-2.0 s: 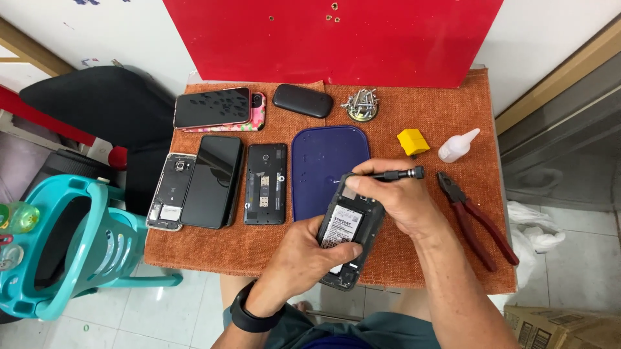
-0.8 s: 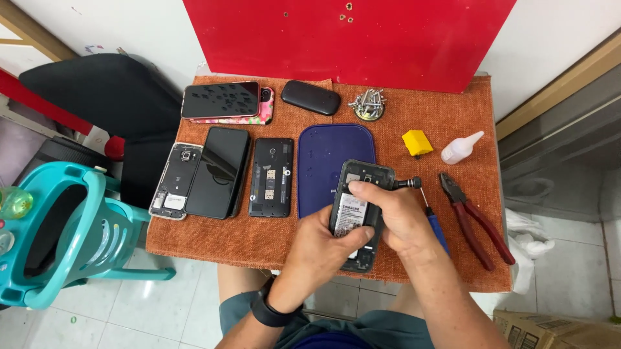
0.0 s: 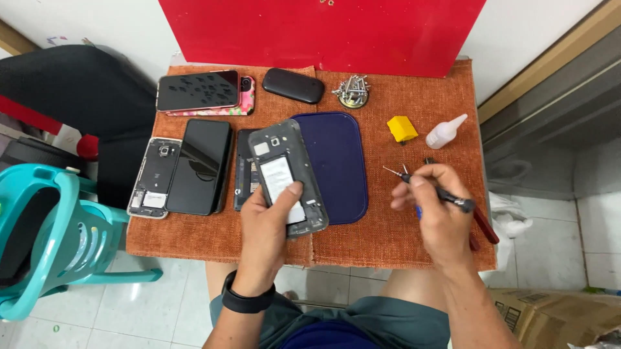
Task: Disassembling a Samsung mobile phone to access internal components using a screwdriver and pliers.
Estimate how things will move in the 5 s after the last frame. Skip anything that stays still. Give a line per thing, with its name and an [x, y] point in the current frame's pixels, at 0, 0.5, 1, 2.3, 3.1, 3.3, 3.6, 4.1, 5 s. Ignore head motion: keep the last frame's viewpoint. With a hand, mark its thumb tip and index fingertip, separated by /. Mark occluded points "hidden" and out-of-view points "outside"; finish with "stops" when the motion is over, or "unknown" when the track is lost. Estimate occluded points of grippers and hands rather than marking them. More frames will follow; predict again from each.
Samsung phone with exposed battery: [287, 178] [292, 180] [337, 187] [341, 197] stops
black precision screwdriver: [437, 192] [431, 185] [429, 181] [432, 199] [429, 196] [425, 196] [422, 195] [399, 199] [383, 191]
left hand: [304, 176]/[298, 182] [308, 180]/[302, 179] [347, 199]/[327, 177] [367, 204]/[370, 197] [358, 195]/[362, 186] [369, 209]/[362, 186] [363, 203]/[366, 192] [329, 191]/[342, 181] [296, 189]/[292, 188]
right hand: [414, 179]/[412, 175] [428, 173]/[417, 178] [427, 166]/[414, 176] [408, 198]/[409, 191] [416, 196]/[413, 188] [413, 194]/[409, 189] [411, 192]/[407, 188] [396, 194]/[385, 181] [442, 208]/[444, 165]

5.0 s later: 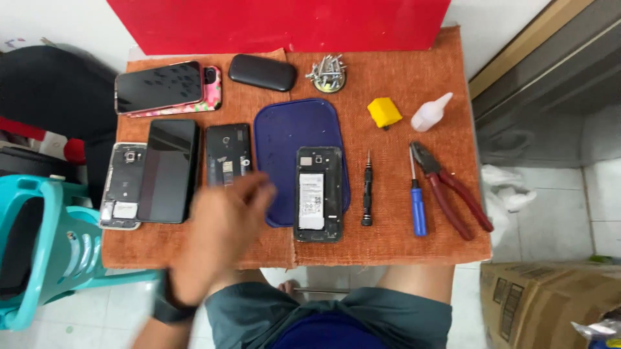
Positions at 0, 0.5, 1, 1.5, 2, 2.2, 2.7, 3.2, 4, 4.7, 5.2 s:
Samsung phone with exposed battery: [318, 194] [321, 194] [321, 185] [304, 172] [306, 175] [305, 176] [310, 177] [316, 178] [331, 180] [305, 159] [303, 156]
left hand: [270, 187]/[267, 185] [310, 201]/[289, 177] [302, 205]/[310, 192] [303, 213]/[311, 187] [310, 232]/[314, 191] [314, 245]/[313, 194] [312, 241]/[318, 195] [319, 255]/[321, 194] [326, 255]/[322, 192] [317, 222]/[314, 180] [310, 203]/[311, 181]
right hand: [417, 207]/[419, 156] [344, 231]/[349, 202] [353, 231]/[366, 189] [325, 234]/[324, 234] [326, 237]/[328, 232] [324, 239]/[325, 235] [338, 235]/[336, 234] [347, 240]/[345, 236] [339, 240]/[351, 209] [359, 208]/[340, 183] [354, 199]/[336, 179]

